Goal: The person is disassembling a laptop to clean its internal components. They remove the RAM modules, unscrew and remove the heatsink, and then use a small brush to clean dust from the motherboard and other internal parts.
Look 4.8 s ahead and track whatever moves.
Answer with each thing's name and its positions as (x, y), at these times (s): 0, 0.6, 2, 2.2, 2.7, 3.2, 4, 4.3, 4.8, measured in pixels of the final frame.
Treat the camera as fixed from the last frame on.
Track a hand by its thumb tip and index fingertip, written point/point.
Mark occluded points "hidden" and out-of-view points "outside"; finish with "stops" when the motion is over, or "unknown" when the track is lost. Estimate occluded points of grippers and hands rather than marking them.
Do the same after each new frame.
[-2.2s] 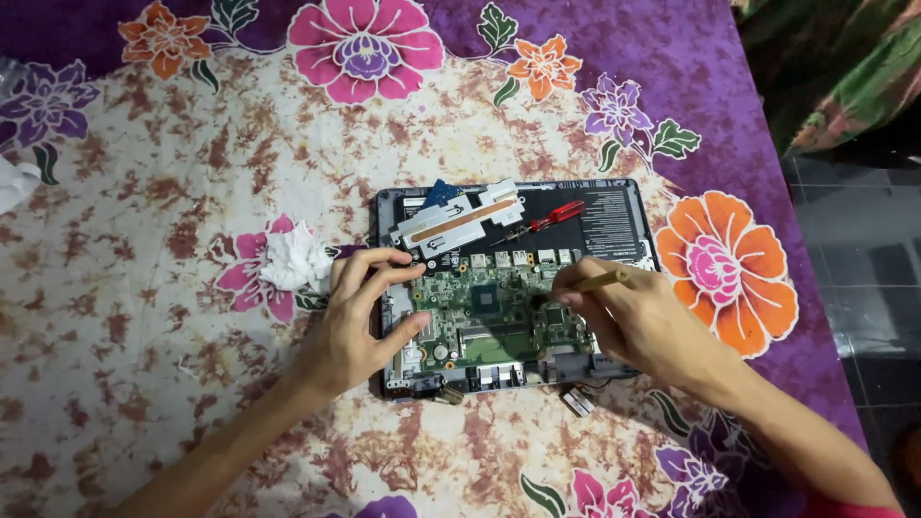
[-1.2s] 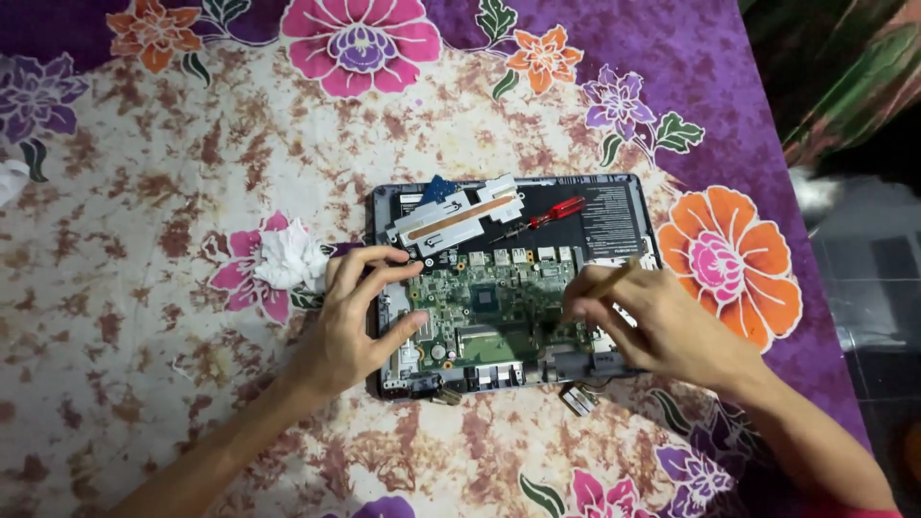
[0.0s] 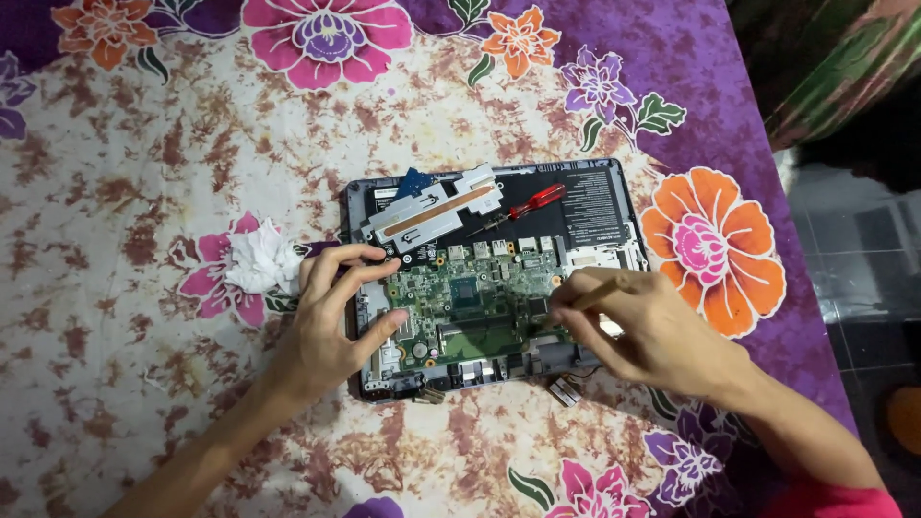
small wooden-handled brush: (587, 299) (607, 246) (611, 240) (612, 246) (600, 261) (601, 259) (593, 286) (600, 291) (584, 309)
right hand: (551, 317)/(557, 327) (583, 264)/(591, 272) (593, 250)/(591, 256) (592, 255)/(590, 262) (581, 275)/(585, 283) (583, 280)/(588, 277) (577, 314)/(561, 307) (583, 316)/(554, 312) (560, 330)/(546, 325)

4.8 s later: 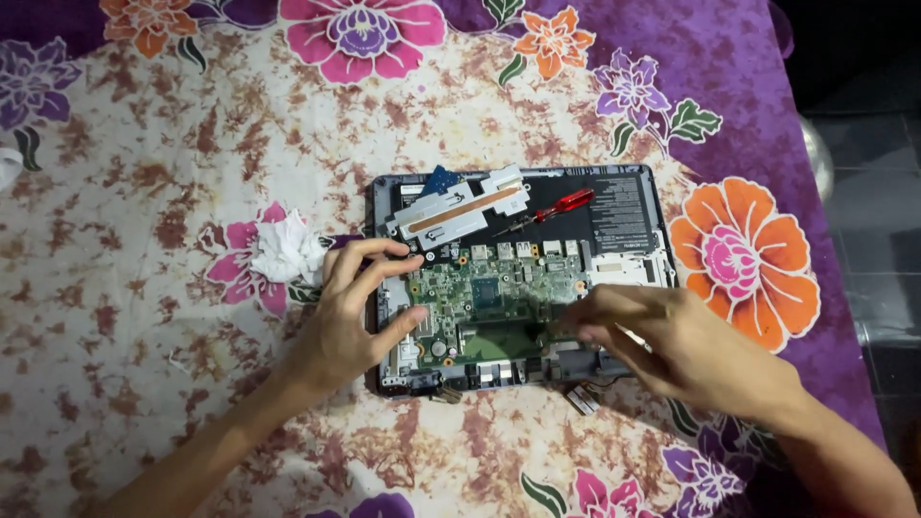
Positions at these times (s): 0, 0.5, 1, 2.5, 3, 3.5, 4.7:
small wooden-handled brush: (610, 318) (605, 320) (584, 348) (507, 371) (498, 363) (487, 343) (439, 349)
right hand: (584, 339)/(569, 332) (579, 337)/(560, 331) (558, 358)/(545, 356) (492, 381)/(475, 387) (482, 375)/(473, 385) (467, 371)/(474, 380) (426, 376)/(444, 389)

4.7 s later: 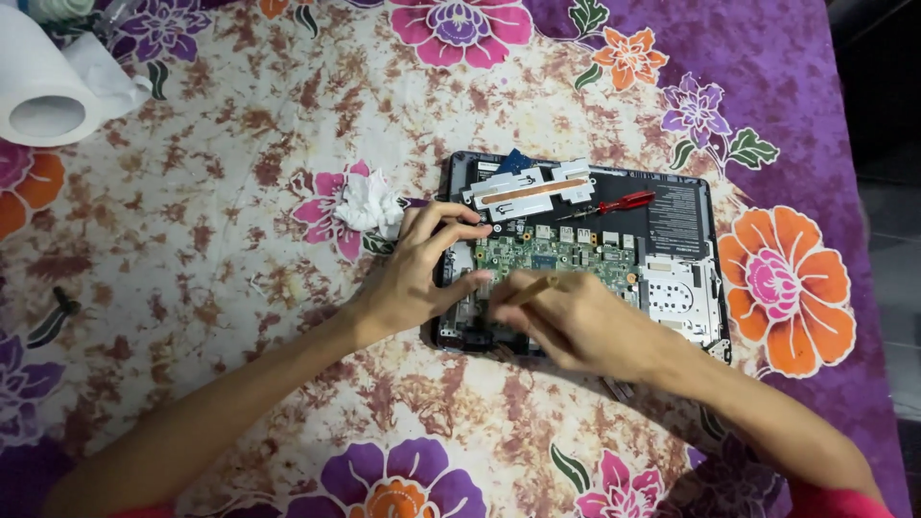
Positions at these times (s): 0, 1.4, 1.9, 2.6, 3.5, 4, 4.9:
small wooden-handled brush: (515, 298) (736, 271) (726, 264) (644, 263) (615, 299) (599, 312) (657, 288)
right hand: (502, 319)/(513, 336) (705, 277)/(695, 284) (695, 270)/(676, 288) (617, 264)/(599, 280) (589, 311)/(597, 331) (572, 323)/(571, 336) (624, 300)/(623, 308)

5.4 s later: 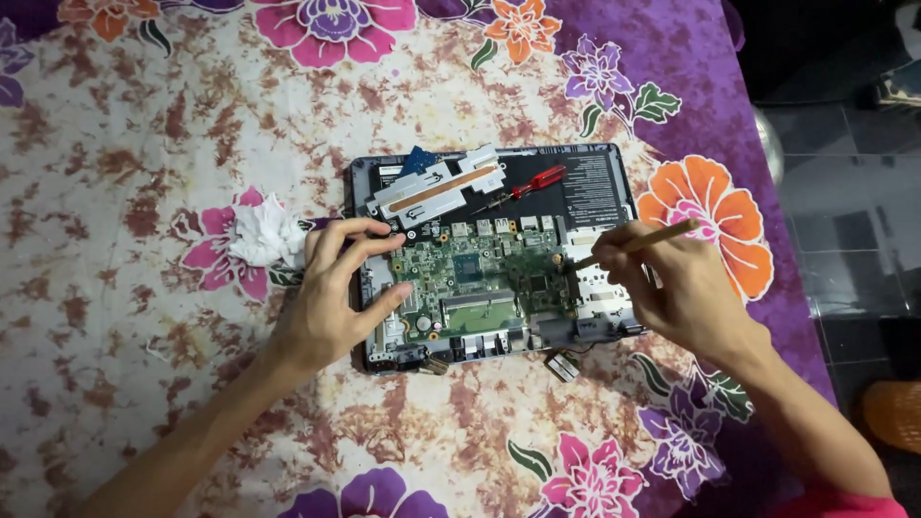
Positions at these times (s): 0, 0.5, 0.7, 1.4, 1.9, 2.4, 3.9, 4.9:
small wooden-handled brush: (630, 246) (757, 239) (687, 261) (646, 327) (617, 315) (647, 296) (567, 262) (612, 284)
blue RAM module: (416, 161) (416, 161) (416, 161) (411, 177) (493, 268) (507, 272) (529, 274) (505, 244)
left hand: (407, 289)/(403, 244) (409, 287)/(399, 240) (389, 260)/(375, 214) (419, 145)/(412, 152) (475, 226)/(471, 224) (493, 236)/(494, 232) (492, 306)/(492, 318) (484, 271)/(495, 259)
right hand: (606, 255)/(595, 259) (784, 244)/(736, 227) (728, 295)/(696, 283) (630, 323)/(621, 303) (590, 313)/(559, 290) (626, 300)/(589, 281) (563, 257)/(549, 278) (578, 269)/(567, 266)

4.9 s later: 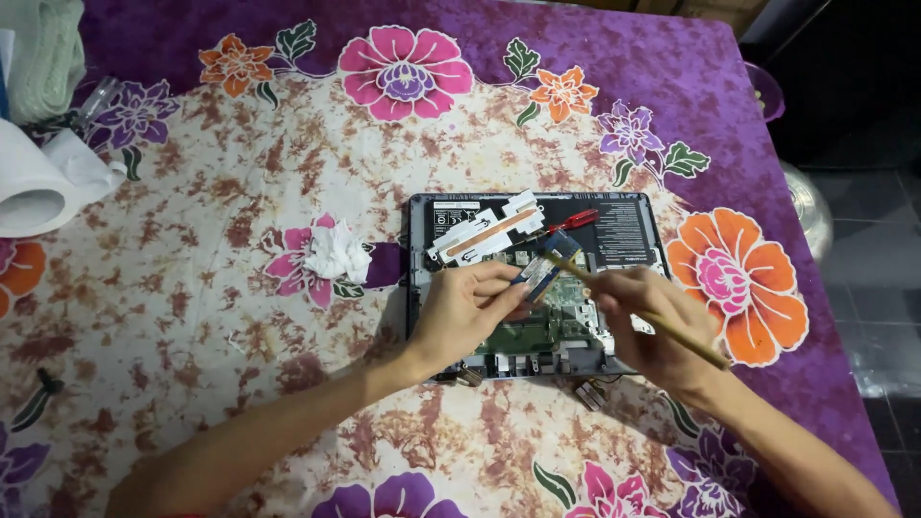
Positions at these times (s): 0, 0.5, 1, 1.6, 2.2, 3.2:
small wooden-handled brush: (636, 309) (651, 322) (631, 340) (668, 320) (651, 326) (657, 305)
blue RAM module: (541, 268) (543, 267) (542, 260) (545, 264) (544, 272) (529, 283)
left hand: (521, 291)/(531, 281) (520, 289)/(525, 283) (525, 287)/(529, 283) (527, 288)/(531, 285) (523, 294)/(528, 292) (508, 303)/(514, 296)
right hand: (605, 295)/(595, 291) (615, 302)/(607, 296) (604, 331)/(597, 324) (625, 305)/(617, 300) (620, 310)/(607, 306) (625, 291)/(612, 284)

